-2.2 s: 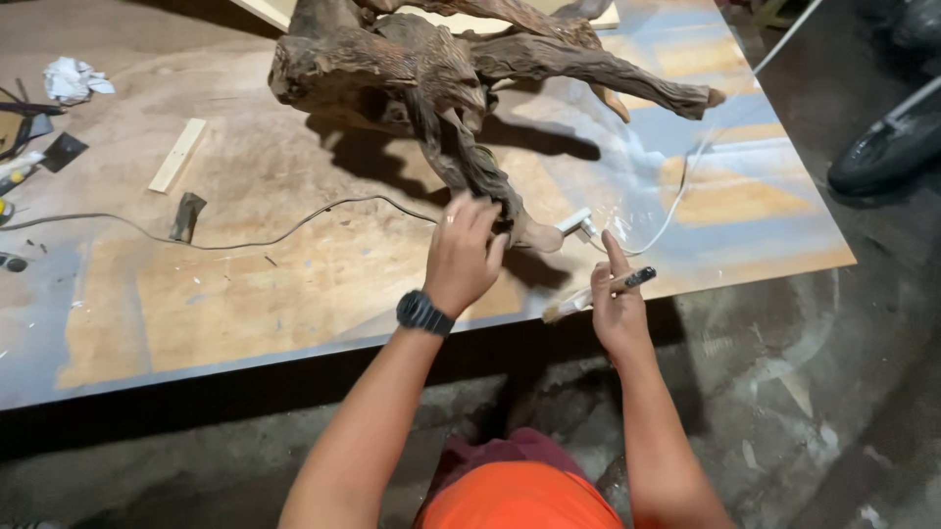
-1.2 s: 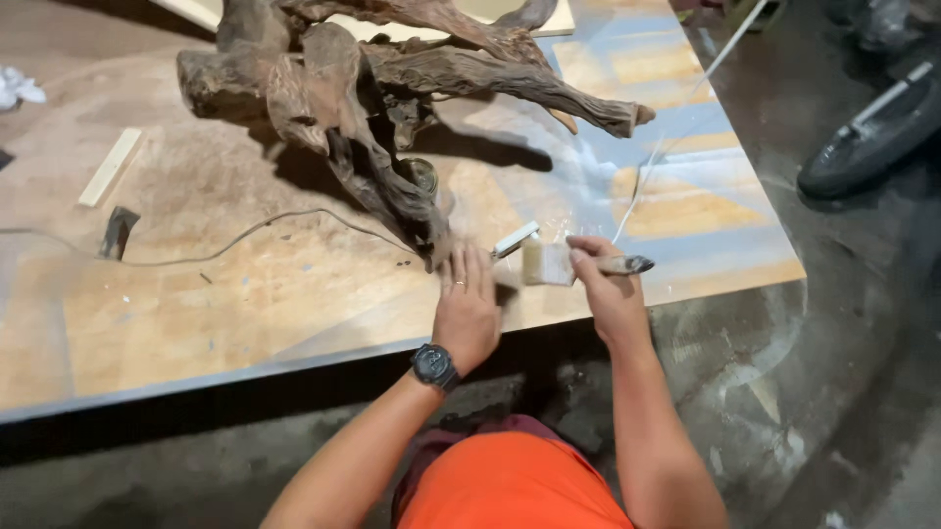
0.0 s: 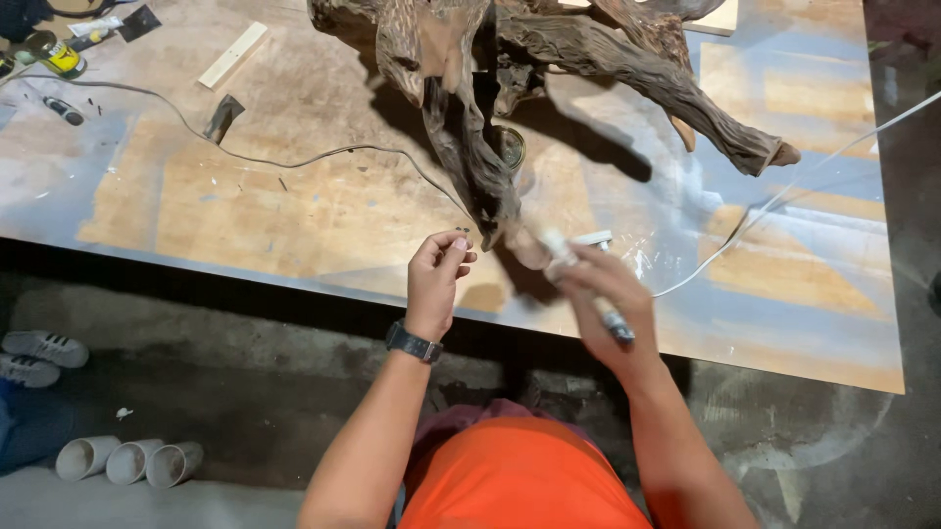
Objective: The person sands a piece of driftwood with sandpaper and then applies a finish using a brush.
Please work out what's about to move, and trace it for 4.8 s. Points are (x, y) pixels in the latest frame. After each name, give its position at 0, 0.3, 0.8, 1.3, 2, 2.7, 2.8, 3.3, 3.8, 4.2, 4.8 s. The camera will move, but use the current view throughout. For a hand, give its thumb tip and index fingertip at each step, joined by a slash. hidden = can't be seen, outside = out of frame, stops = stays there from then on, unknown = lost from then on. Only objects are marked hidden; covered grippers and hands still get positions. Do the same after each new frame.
large branching driftwood: (500, 51) (500, 51) (500, 51) (501, 35) (499, 39) (495, 33) (494, 29) (495, 26) (487, 31) (482, 30) (458, 31)
paintbrush with wooden handle: (578, 276) (589, 267) (664, 142) (516, 157) (578, 166) (594, 107) (577, 102) outside outside outside outside
left hand: (463, 242)/(463, 236) (475, 237)/(474, 228) (515, 266)/(490, 214) (513, 255)/(468, 217) (517, 236)/(477, 187) (528, 238)/(489, 194) (530, 238)/(489, 196) (523, 198)/(486, 187) (523, 202)/(491, 188) (522, 201)/(495, 183) (502, 212)/(476, 192)
right hand: (556, 287)/(547, 276) (570, 270)/(567, 263) (647, 146)/(654, 124) (540, 139)/(532, 122) (573, 155)/(565, 139) (593, 101)/(589, 83) (575, 98)/(571, 82) outside outside outside outside

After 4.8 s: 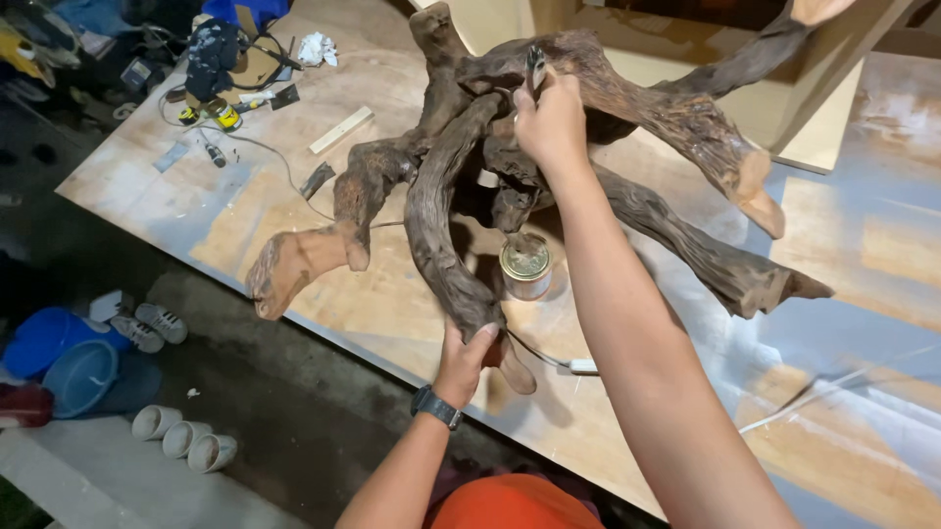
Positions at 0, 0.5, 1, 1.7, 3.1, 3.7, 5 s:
large branching driftwood: (507, 147) (532, 150) (529, 144) (510, 144) (505, 149) (508, 147) (512, 147)
paintbrush with wooden handle: (532, 81) (593, 114) (556, 70) (549, 95) (456, 112) (423, 151) (398, 174)
left hand: (491, 326)/(477, 299) (508, 322)/(488, 298) (505, 319)/(503, 306) (509, 318)/(483, 304) (502, 321)/(479, 294) (505, 323)/(479, 296) (508, 323)/(487, 303)
right hand: (519, 97)/(520, 96) (593, 102)/(595, 104) (547, 64)/(545, 62) (536, 96)/(552, 95) (442, 113)/(444, 109) (416, 152)/(417, 145) (384, 171)/(393, 172)

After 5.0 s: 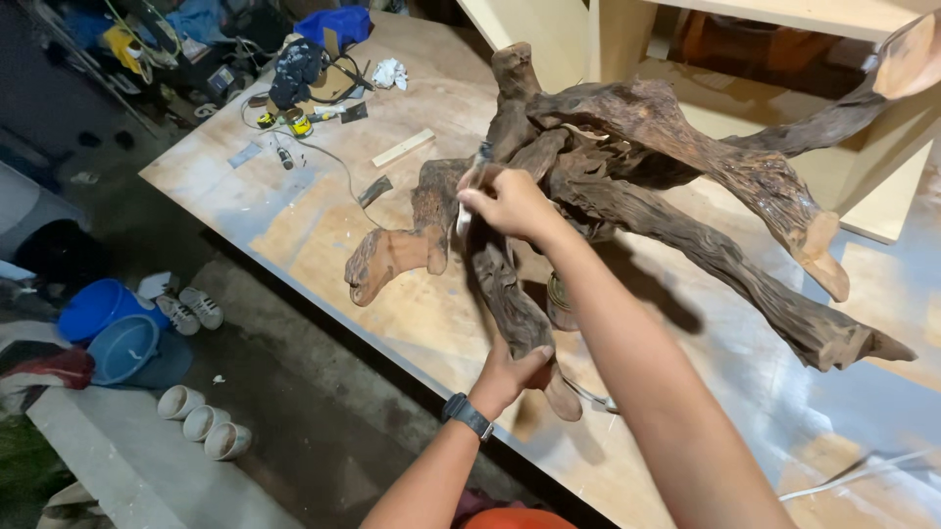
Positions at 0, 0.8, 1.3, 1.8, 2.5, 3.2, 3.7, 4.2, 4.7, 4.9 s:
large branching driftwood: (573, 179) (572, 178) (558, 194) stops
paintbrush with wooden handle: (472, 191) (559, 153) (615, 213) (528, 266) (518, 312) (434, 341) (449, 396) (398, 404) (271, 350) (229, 329)
left hand: (556, 345)/(536, 324) (554, 344)/(532, 322) (509, 358)/(487, 332) (379, 290)/(385, 250) (436, 291)/(423, 262) (490, 393)/(499, 388) (468, 382)/(479, 374) (493, 418)/(472, 419) (436, 383)/(447, 354) (410, 352)/(413, 344)
right hand: (460, 187)/(467, 189) (535, 162)/(538, 152) (597, 215)/(597, 206) (537, 256)/(538, 244) (544, 292)/(537, 282) (482, 318)/(498, 325) (621, 412)/(627, 402) (514, 436)/(522, 423) (415, 389)/(422, 377) (412, 378)/(421, 358)

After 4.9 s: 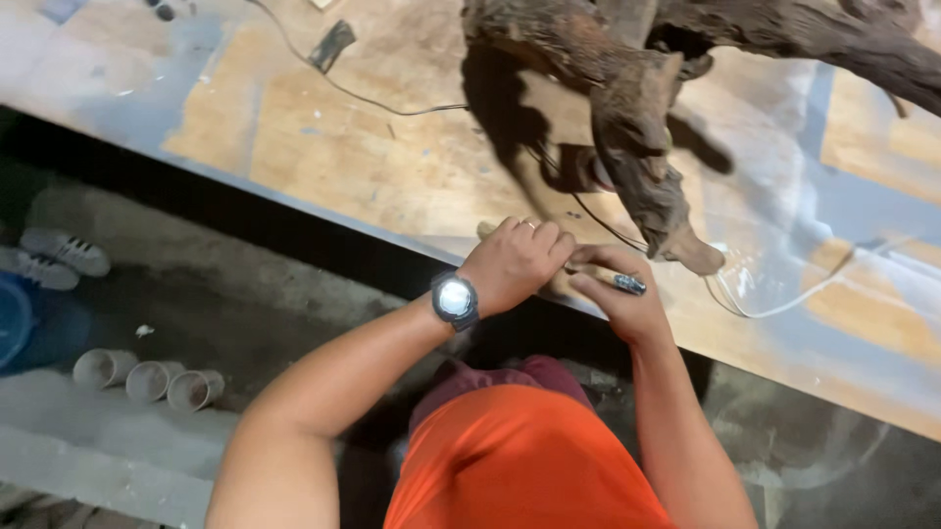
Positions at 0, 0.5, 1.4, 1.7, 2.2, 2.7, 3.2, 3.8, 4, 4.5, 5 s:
large branching driftwood: (654, 51) (654, 51) (637, 16) outside (650, 15) (595, 45) (532, 41) (546, 1) outside outside outside
paintbrush with wooden handle: (566, 266) (492, 231) (345, 141) hidden hidden hidden (331, 141) stops
left hand: (559, 249)/(563, 239) (497, 232)/(492, 226) (332, 159)/(351, 135) (403, 86)/(421, 39) (508, 48)/outside (439, 74)/(489, 7) (379, 76)/(412, 12) outside outside outside outside
right hand: (568, 278)/(573, 254) (569, 197)/(617, 155) (617, 79)/(655, 98) (621, 0)/(637, 1) (604, 40)/(616, 62) (518, 100)/(529, 123) (371, 49)/(392, 75) outside outside outside outside

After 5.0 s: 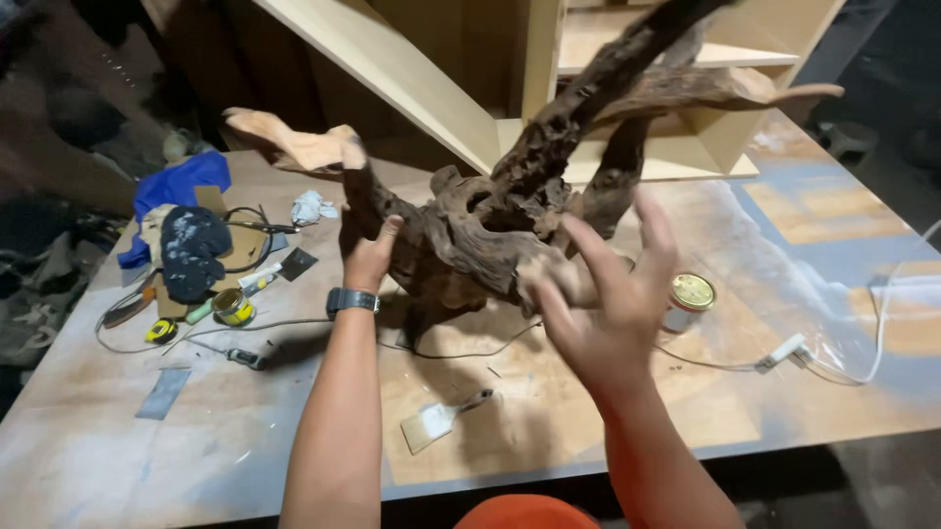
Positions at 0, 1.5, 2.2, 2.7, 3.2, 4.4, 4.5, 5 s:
large branching driftwood: (500, 213) (656, 241) (642, 230) (633, 236) (612, 235) (567, 184) (561, 185) (563, 223)
left hand: (397, 224)/(360, 210) (667, 334)/(652, 296) (720, 290)/(696, 274) (696, 297)/(680, 253) (715, 260)/(666, 204) (532, 303)/(512, 304) (548, 302)/(523, 308) (601, 332)/(588, 328)
right hand: (546, 286)/(574, 251) (912, 177)/(888, 202) (809, 70)/(774, 87) (825, 111)/(796, 117) (730, 134)/(759, 124) (690, 57)/(693, 67) (684, 49)/(689, 58) (725, 99)/(734, 106)

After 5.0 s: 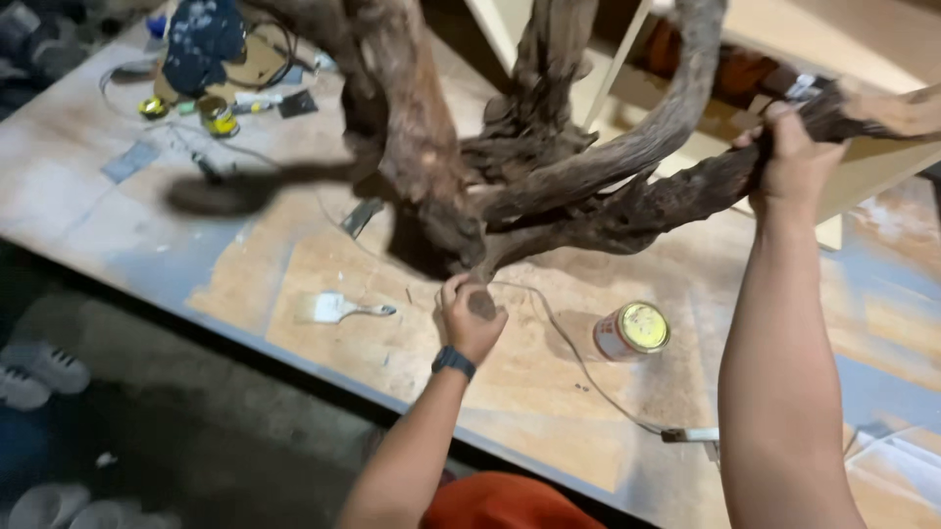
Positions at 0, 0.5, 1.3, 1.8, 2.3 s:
large branching driftwood: (507, 169) (519, 157) (542, 146) (558, 131) (570, 123)
left hand: (499, 304)/(488, 292) (467, 279)/(463, 265) (521, 282)/(509, 266) (495, 260)/(491, 243) (518, 247)/(511, 231)
right hand: (775, 106)/(779, 121) (761, 145)/(746, 154) (772, 94)/(792, 113) (772, 116)/(785, 147) (793, 94)/(814, 118)

